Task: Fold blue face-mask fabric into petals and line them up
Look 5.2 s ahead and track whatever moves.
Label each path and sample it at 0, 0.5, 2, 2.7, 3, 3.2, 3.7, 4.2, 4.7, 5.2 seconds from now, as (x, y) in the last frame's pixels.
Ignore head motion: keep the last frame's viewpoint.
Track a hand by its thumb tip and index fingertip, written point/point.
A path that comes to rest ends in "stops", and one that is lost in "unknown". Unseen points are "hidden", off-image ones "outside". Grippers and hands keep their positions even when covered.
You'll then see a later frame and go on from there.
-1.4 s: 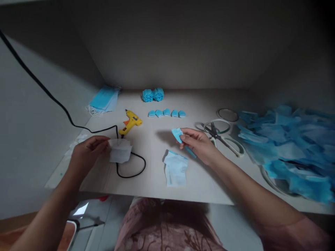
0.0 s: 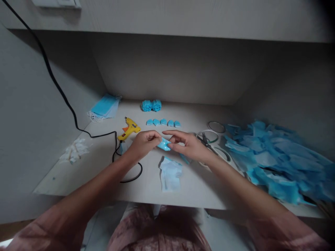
folded blue fabric petal: (164, 144) (167, 133) (160, 137) (162, 140) (163, 141) (162, 141) (154, 138) (154, 138) (153, 137) (161, 146)
folded blue fabric petal: (177, 124) (177, 124) (177, 124) (177, 124) (177, 124) (177, 124) (176, 124) (176, 122) (161, 135) (167, 145)
left hand: (162, 139)/(160, 142) (160, 130)/(160, 134) (155, 136)/(157, 138) (157, 140)/(160, 142) (159, 139)/(161, 142) (158, 140)/(158, 143) (150, 137)/(151, 140) (152, 136)/(152, 139) (152, 135)/(154, 136) (158, 145)/(158, 148)
right hand: (170, 144)/(163, 132) (178, 129)/(173, 128) (169, 133)/(162, 129) (163, 140)/(159, 133) (164, 140)/(159, 133) (167, 136)/(161, 129) (179, 126)/(175, 119) (179, 124)/(175, 114) (162, 138)/(158, 127) (166, 136)/(159, 132)

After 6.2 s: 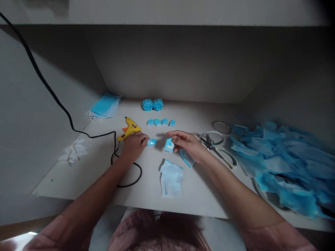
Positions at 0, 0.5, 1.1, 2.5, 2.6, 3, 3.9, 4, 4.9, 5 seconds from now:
folded blue fabric petal: (169, 145) (170, 143) (166, 144) (167, 131) (167, 132) (168, 136) (171, 129) (170, 130) (165, 133) (165, 134)
left hand: (147, 139)/(149, 141) (146, 139)/(148, 142) (150, 135)/(151, 137) (165, 138)/(165, 138) (165, 139)/(165, 139) (163, 140)/(165, 141) (137, 128)/(138, 132) (122, 130)/(124, 132) (131, 137)/(134, 132) (153, 138)/(155, 135)
right hand: (171, 139)/(167, 134) (172, 137)/(168, 133) (170, 137)/(167, 131) (171, 137)/(170, 128) (171, 138)/(169, 129) (171, 140)/(166, 132) (175, 134)/(174, 125) (175, 134)/(173, 126) (171, 137)/(169, 133) (171, 137)/(168, 133)

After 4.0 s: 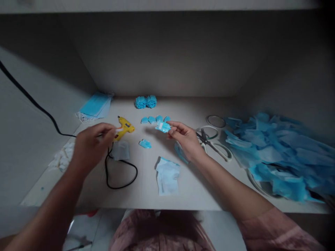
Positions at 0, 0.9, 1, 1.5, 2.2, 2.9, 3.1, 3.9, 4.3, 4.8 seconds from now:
folded blue fabric petal: (163, 127) (158, 131) (158, 132) (158, 133) (158, 143) (158, 138) (158, 140) (157, 141) (157, 142) (157, 139)
left hand: (112, 131)/(115, 133) (122, 137)/(126, 132) (146, 137)/(149, 133) (153, 134)/(154, 137) (153, 140)/(153, 144) (152, 140)/(151, 144) (153, 140)/(154, 142) (152, 141)/(153, 142) (153, 141)/(153, 142) (152, 138)/(152, 143)
right hand: (169, 131)/(166, 123) (165, 134)/(162, 130) (164, 134)/(162, 131) (162, 136)/(160, 132) (159, 141)/(159, 144) (161, 137)/(161, 139) (160, 140)/(158, 141) (159, 142)/(157, 143) (159, 142)/(157, 143) (161, 137)/(159, 138)

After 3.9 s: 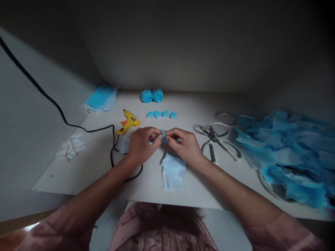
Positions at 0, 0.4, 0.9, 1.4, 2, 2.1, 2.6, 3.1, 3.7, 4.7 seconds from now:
right hand: (166, 137)/(164, 138) (166, 137)/(164, 138) (168, 132)/(166, 133) (168, 132)/(165, 132) (166, 137)/(162, 137) (166, 137)/(162, 138) (166, 136)/(164, 139) (168, 133)/(165, 131) (166, 138)/(164, 121) (170, 132)/(167, 121)

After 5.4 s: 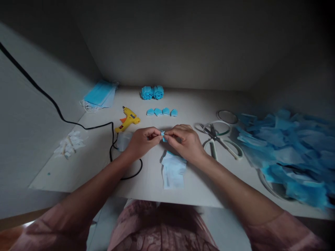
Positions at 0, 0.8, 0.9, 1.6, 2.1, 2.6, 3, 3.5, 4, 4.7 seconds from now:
right hand: (166, 136)/(164, 138) (167, 136)/(165, 140) (166, 136)/(165, 140) (168, 136)/(166, 142) (168, 137)/(164, 140) (167, 136)/(164, 139) (172, 129)/(166, 122) (167, 136)/(164, 123) (169, 132)/(165, 131) (169, 131)/(168, 134)

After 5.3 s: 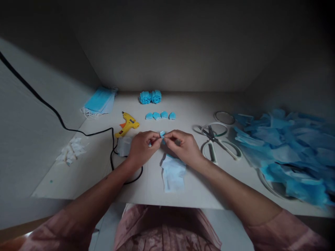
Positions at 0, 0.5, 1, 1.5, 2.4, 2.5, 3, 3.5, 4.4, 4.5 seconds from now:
left hand: (160, 139)/(160, 140) (159, 139)/(161, 141) (159, 140)/(160, 142) (157, 141)/(160, 142) (158, 142)/(159, 143) (157, 142)/(159, 143) (155, 132)/(158, 133) (160, 140)/(157, 144) (153, 133)/(155, 137) (156, 135)/(156, 138)
right hand: (166, 140)/(163, 140) (167, 140)/(163, 141) (166, 141)/(163, 142) (167, 141)/(163, 142) (166, 141)/(163, 143) (166, 142)/(162, 143) (170, 132)/(170, 136) (164, 139)/(168, 143) (167, 136)/(169, 139) (167, 136)/(168, 139)

